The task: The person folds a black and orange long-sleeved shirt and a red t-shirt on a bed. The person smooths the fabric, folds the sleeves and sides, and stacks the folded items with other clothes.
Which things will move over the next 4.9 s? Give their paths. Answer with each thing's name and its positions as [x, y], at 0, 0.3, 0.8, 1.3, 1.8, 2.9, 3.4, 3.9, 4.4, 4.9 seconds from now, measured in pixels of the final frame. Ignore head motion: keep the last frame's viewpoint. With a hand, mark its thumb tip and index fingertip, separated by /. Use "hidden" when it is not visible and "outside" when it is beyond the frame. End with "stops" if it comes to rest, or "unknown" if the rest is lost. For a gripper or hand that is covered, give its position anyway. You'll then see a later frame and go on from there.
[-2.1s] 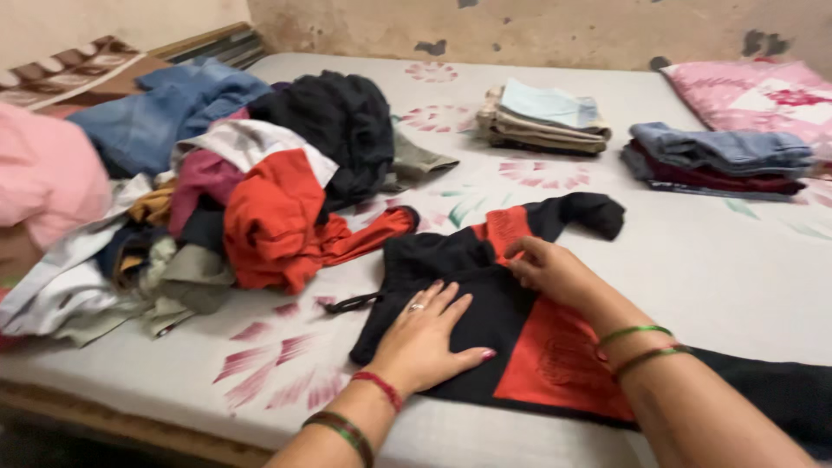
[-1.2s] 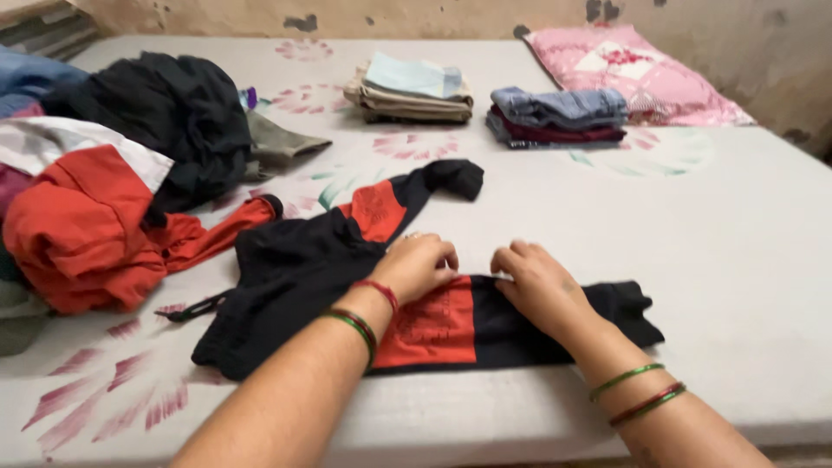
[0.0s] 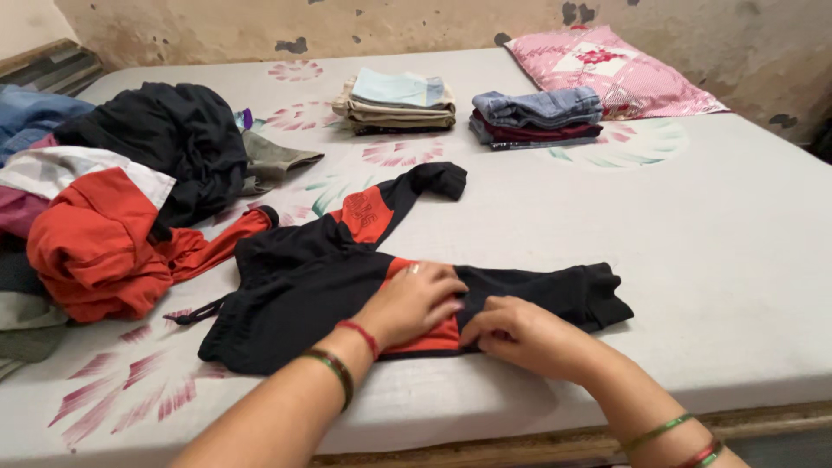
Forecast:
left hand: [459, 308]/[460, 290] [476, 283]/[473, 276] [531, 268]/[526, 263] [551, 263]/[553, 256] [590, 298]/[580, 284] [384, 264]/[383, 251] [401, 287]/[383, 252] [407, 289]/[391, 252] [462, 354]/[456, 346] [474, 332]/[470, 283]
right hand: [478, 347]/[464, 345] [536, 339]/[523, 335] [568, 325]/[567, 326] [612, 295]/[615, 290] [613, 299]/[608, 298] [590, 276]/[584, 262] [585, 273]/[607, 282] [611, 278]/[637, 273] [573, 340]/[566, 332] [499, 309]/[505, 263]

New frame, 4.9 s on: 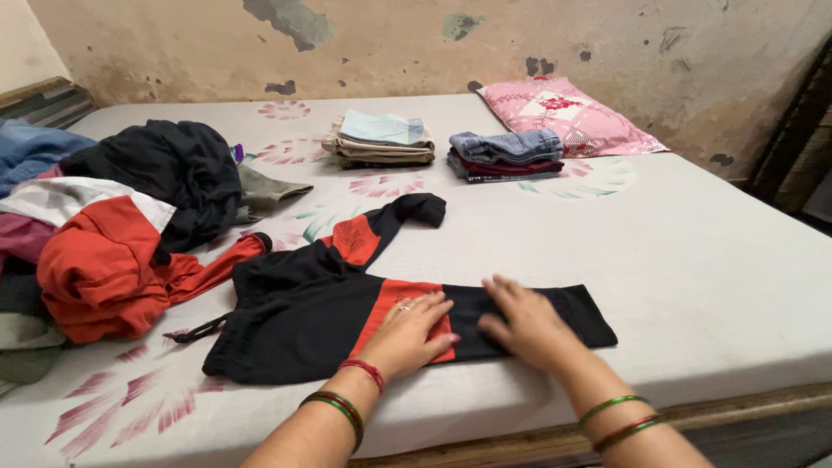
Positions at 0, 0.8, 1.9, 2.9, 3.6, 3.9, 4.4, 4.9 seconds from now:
black and orange pants: [377, 289] [347, 300] [359, 308] [344, 306] [367, 291] [367, 294] [355, 295] [360, 280]
left hand: [458, 342]/[453, 298] [209, 341]/[205, 330] [272, 302]/[249, 293] [262, 330]/[240, 349] [262, 275]/[245, 281] [316, 235]/[313, 229] [372, 206]/[369, 203] [429, 225]/[425, 219]
right hand: [480, 322]/[484, 280] [352, 314]/[351, 292] [292, 270]/[281, 260] [266, 256]/[268, 250] [350, 217]/[352, 217] [445, 214]/[453, 195] [427, 215]/[444, 216] [483, 211]/[471, 198]

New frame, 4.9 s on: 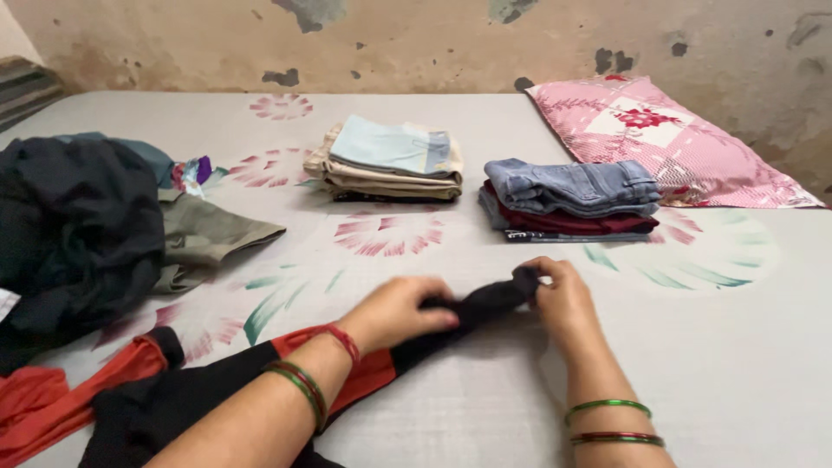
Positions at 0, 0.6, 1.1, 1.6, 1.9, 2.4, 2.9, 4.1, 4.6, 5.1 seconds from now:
black and orange pants: [331, 403] [294, 388] [290, 393] [287, 393] [272, 371] [272, 358] [303, 397] [372, 371] [393, 380] [338, 411]
left hand: [450, 322]/[446, 305] [506, 332]/[494, 303] [512, 324]/[500, 301] [504, 330]/[497, 318] [497, 303]/[492, 298] [500, 301]/[496, 295] [512, 330]/[498, 315] [488, 249]/[480, 248] [490, 270]/[471, 262] [382, 311]/[380, 300]
right hand: [539, 290]/[522, 266] [550, 303]/[537, 301] [549, 308]/[535, 305] [558, 318]/[536, 306] [543, 316]/[532, 297] [546, 299]/[541, 294] [536, 308]/[546, 320] [537, 285]/[536, 298] [547, 296]/[562, 274] [489, 329]/[484, 328]

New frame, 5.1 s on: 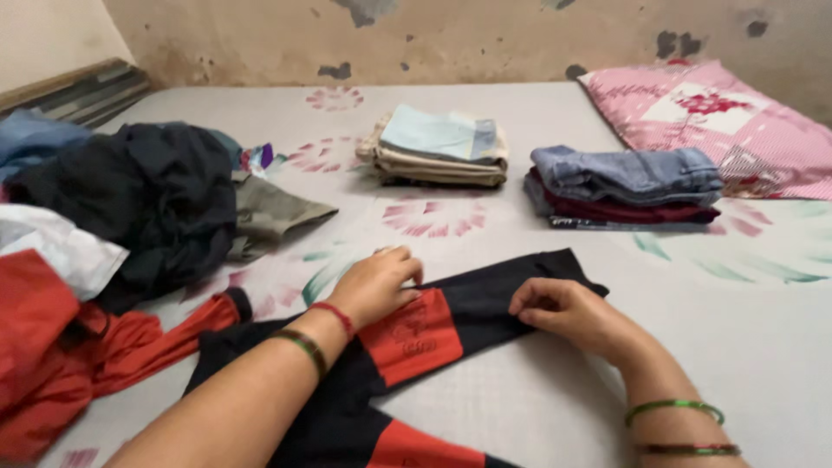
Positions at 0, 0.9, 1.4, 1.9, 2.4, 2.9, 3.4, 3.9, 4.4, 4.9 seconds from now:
black and orange pants: [370, 383] [393, 378] [408, 376] [389, 379] [382, 386] [383, 383] [393, 388] [391, 392] [394, 381] [391, 384]
left hand: [415, 295]/[413, 285] [460, 275]/[452, 269] [458, 268]/[447, 265] [374, 294]/[361, 291] [296, 302]/[284, 299] [298, 298]/[279, 290] [426, 373]/[415, 301] [424, 376]/[416, 298] [301, 277]/[297, 280] [276, 302]/[255, 307]
right hand: [518, 318]/[513, 316] [568, 260]/[552, 252] [558, 258]/[578, 261] [517, 247]/[511, 239] [450, 279]/[448, 276] [447, 276]/[447, 268] [466, 306]/[470, 269] [539, 258]/[526, 252] [539, 264]/[527, 264] [509, 266]/[525, 263]

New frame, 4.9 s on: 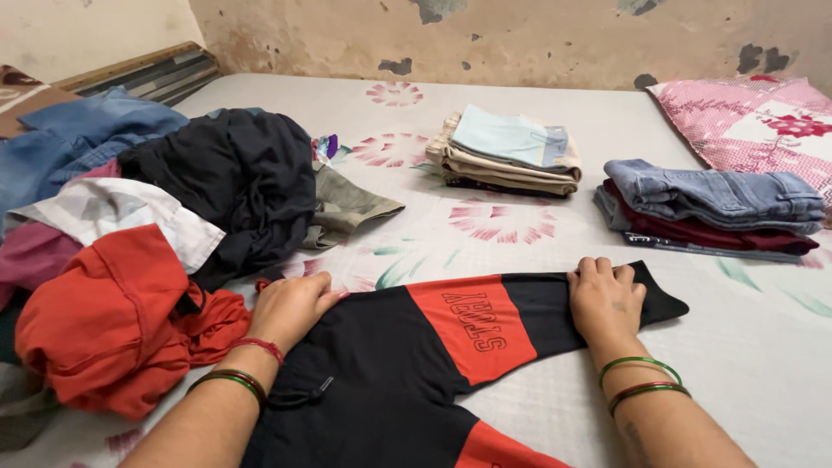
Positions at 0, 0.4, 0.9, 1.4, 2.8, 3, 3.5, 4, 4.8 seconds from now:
black and orange pants: [449, 383] [446, 378] [451, 391] outside outside outside outside outside outside
left hand: [342, 294]/[320, 297] [354, 291]/[335, 291] [359, 302]/[346, 292] outside outside outside outside/[451, 420] outside/[435, 419] outside/[393, 414]
right hand: [569, 275]/[586, 274] [609, 273]/[583, 270] [659, 292]/[658, 281] outside outside outside outside/[519, 447] [480, 456]/[491, 433] [457, 409]/[445, 383]

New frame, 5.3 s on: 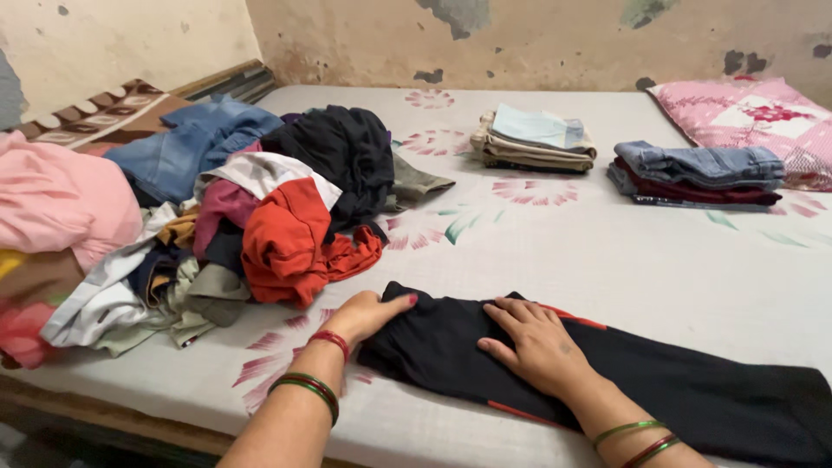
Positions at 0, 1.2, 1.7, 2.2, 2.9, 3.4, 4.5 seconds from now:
black and orange pants: [566, 364] [499, 356] [497, 355] [489, 355] [463, 347] [466, 355] [477, 355]
left hand: [411, 298]/[384, 313] [465, 302]/[466, 295] [466, 295]/[460, 286] [465, 292]/[462, 287] [547, 349]/[552, 333] [580, 388]/[574, 338] [388, 329]/[366, 292]
right hand: [483, 343]/[486, 303] [543, 330]/[548, 317] [541, 321]/[553, 315] [580, 330]/[600, 323] [670, 324]/[680, 300] [695, 353]/[678, 329] [595, 364]/[618, 321]

